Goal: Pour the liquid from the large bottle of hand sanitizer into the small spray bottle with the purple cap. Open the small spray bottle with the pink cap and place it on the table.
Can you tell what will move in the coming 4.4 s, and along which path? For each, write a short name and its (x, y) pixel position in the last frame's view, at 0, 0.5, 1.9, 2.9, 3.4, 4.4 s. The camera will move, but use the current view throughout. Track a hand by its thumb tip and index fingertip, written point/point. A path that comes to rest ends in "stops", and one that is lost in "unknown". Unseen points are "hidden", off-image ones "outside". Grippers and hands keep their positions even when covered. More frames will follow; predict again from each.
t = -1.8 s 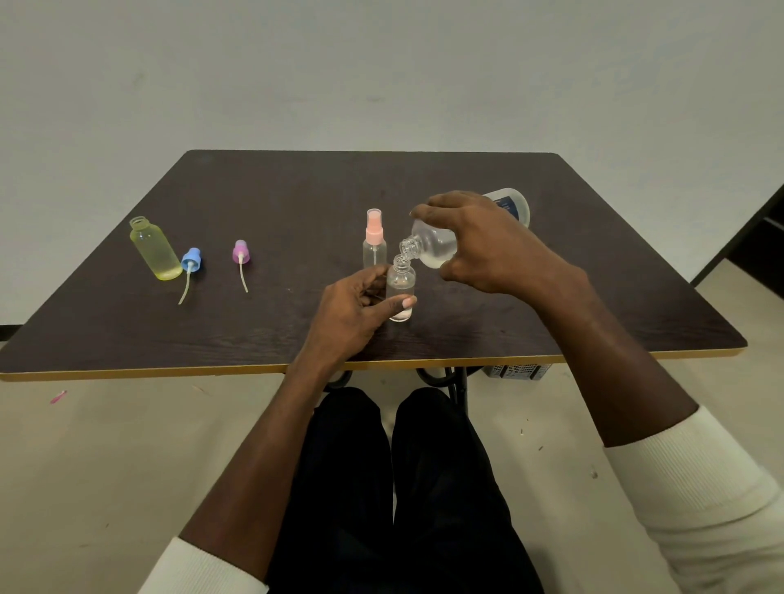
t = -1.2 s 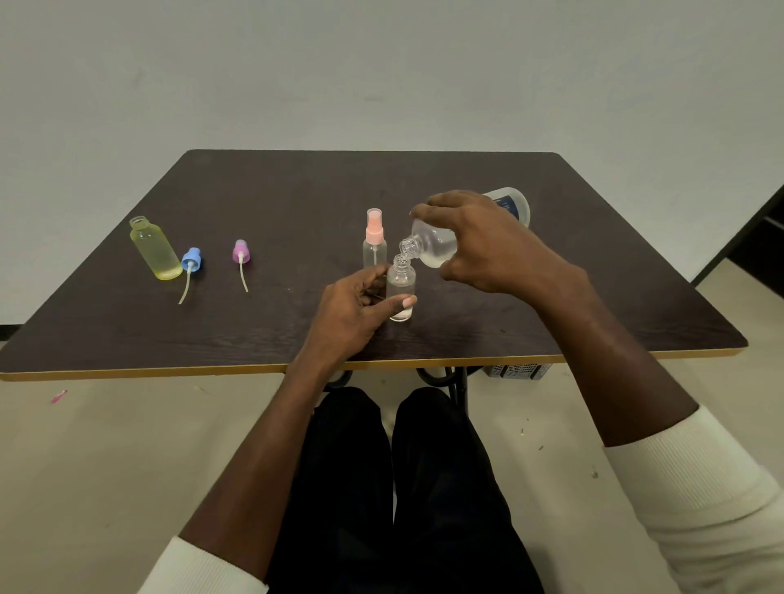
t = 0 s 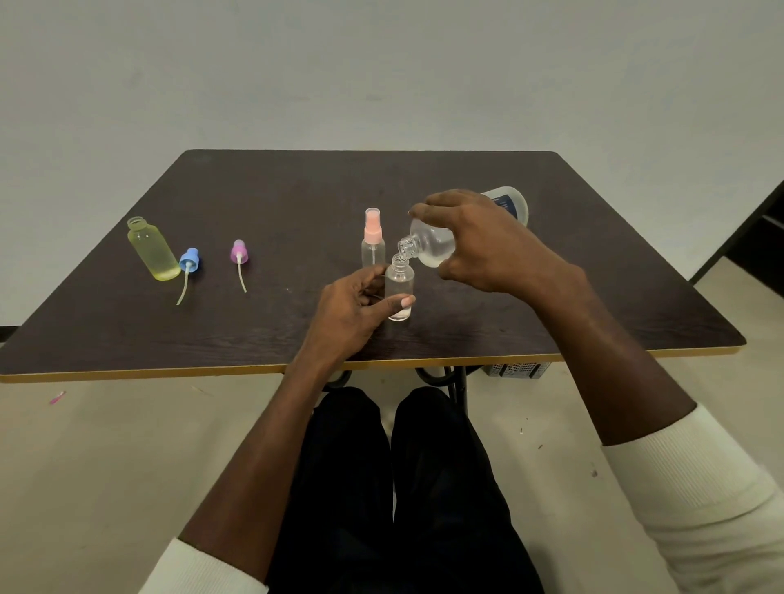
large clear bottle with blue label: (467, 227) (466, 226) (454, 252) stops
small clear bottle: (399, 289) (399, 289) (399, 287) (296, 249) (267, 231) (257, 232)
left hand: (410, 297)/(399, 265) (409, 299)/(400, 267) (410, 297)/(401, 263) (314, 248)/(297, 235) (284, 228)/(277, 230) (333, 246)/(327, 235)
right hand: (438, 268)/(413, 201) (436, 267)/(412, 200) (443, 247)/(461, 212) (375, 285)/(365, 280) (374, 288)/(366, 277) (372, 282)/(380, 263)

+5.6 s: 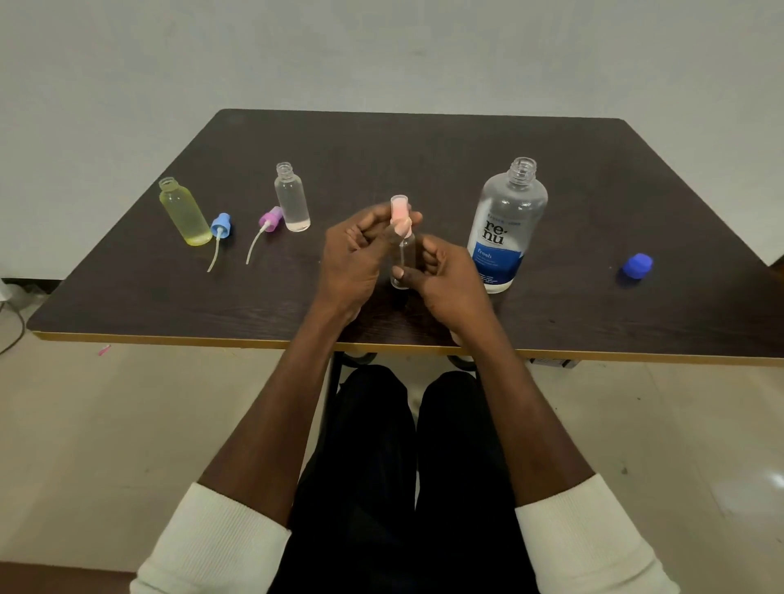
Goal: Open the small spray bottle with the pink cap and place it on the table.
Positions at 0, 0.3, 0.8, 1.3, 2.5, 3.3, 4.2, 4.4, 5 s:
pink spray cap with tube: (401, 216) (394, 218) (407, 220) (410, 221) (382, 183) (361, 208) (354, 208) stops
left hand: (400, 227)/(401, 206) (413, 234)/(391, 218) (414, 234)/(401, 206) (414, 234)/(404, 208) (392, 201)/(370, 186) (367, 206)/(354, 216) (370, 204)/(344, 207) (362, 197)/(349, 195) (418, 261)/(396, 225)
right hand: (393, 269)/(395, 253) (381, 272)/(399, 249) (382, 275)/(416, 256) (384, 275)/(416, 258) (381, 277)/(413, 259) (383, 277)/(414, 257) (382, 276)/(413, 255) (384, 277)/(413, 257) (390, 287)/(418, 252)

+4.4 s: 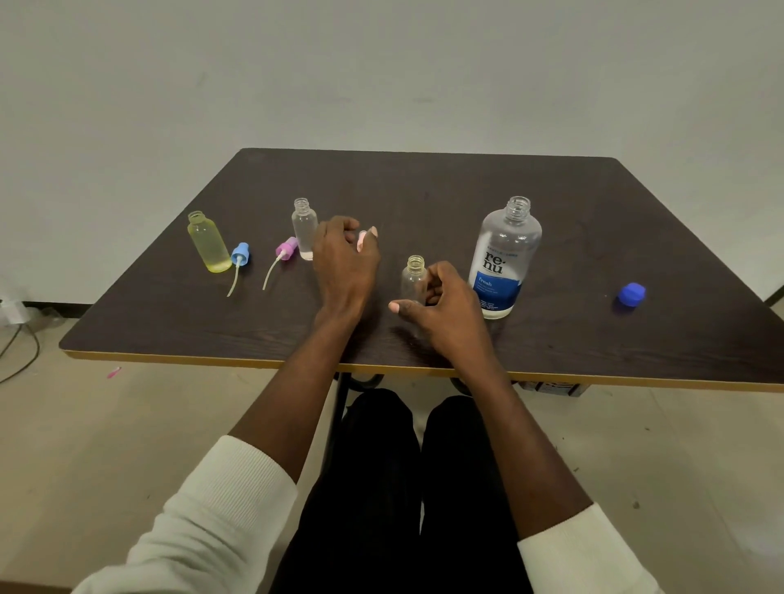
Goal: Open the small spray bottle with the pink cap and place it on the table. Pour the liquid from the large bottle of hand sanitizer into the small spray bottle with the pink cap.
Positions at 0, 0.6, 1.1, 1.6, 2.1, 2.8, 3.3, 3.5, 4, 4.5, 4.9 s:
large clear bottle with blue label: (505, 260) (505, 260) (505, 260) (492, 256) (481, 248) (479, 242) (481, 234) (481, 232) (482, 230) stops
left hand: (372, 228)/(359, 227) (423, 287)/(404, 254) (429, 294)/(419, 266) (426, 289)/(416, 258) stops
right hand: (391, 302)/(419, 284) (397, 311)/(423, 279) (475, 263)/(529, 250) (464, 255)/(503, 217) (465, 275)/(466, 212) (458, 272)/(448, 209) (456, 264)/(444, 207) (459, 261)/(443, 207) (462, 260)/(441, 206) (463, 256)/(439, 201) (462, 253)/(438, 198)

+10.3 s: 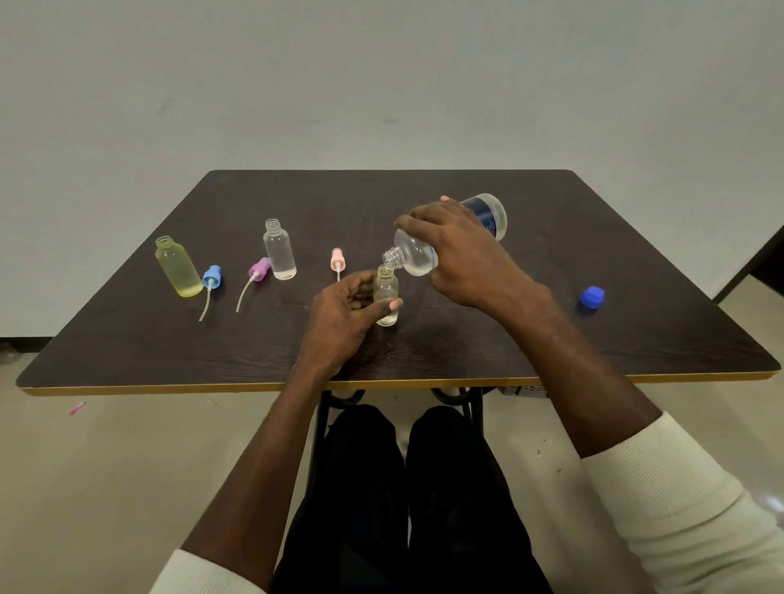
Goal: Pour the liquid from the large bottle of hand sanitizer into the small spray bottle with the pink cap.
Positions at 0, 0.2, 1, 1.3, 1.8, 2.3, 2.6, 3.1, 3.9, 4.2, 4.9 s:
large clear bottle with blue label: (447, 234) (447, 233) (447, 231) (446, 231) (446, 231) (447, 231) (446, 229) (446, 230) (447, 231) (448, 234) (444, 261)
right hand: (432, 267)/(400, 218) (432, 268)/(400, 218) (429, 264)/(399, 217) (430, 264)/(398, 217) (430, 263)/(398, 215) (431, 263)/(398, 215) (431, 263)/(397, 213) (429, 264)/(397, 214) (431, 262)/(400, 214) (431, 265)/(401, 216) (422, 265)/(444, 229)

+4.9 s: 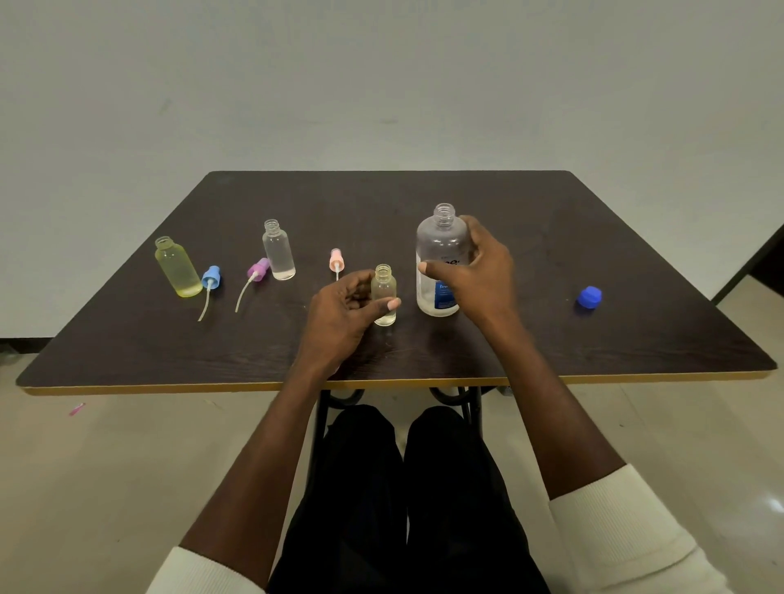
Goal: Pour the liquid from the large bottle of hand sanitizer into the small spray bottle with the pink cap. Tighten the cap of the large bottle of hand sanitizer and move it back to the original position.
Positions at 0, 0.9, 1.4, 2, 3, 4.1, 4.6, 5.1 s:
large clear bottle with blue label: (442, 262) (446, 263) (446, 263) (446, 263) (446, 262) (447, 227) stops
small faintly yellow clear bottle: (383, 295) (381, 295) (353, 277) (358, 265) stops
dark blue screw cap: (589, 296) (589, 296) (589, 296) (589, 296) hidden (459, 166) (451, 162) (453, 162)
left hand: (396, 302)/(387, 273) (392, 300)/(382, 272) (366, 275)/(343, 254) (365, 264)/(342, 251) (471, 284)/(429, 249) (468, 245)/(434, 216) stops
right hand: (420, 266)/(442, 230) (445, 260)/(492, 233) (388, 318)/(372, 310) (393, 315)/(377, 306) (560, 298)/(551, 293) (458, 180)/(450, 160) (451, 172)/(444, 150) (450, 161)/(447, 143)

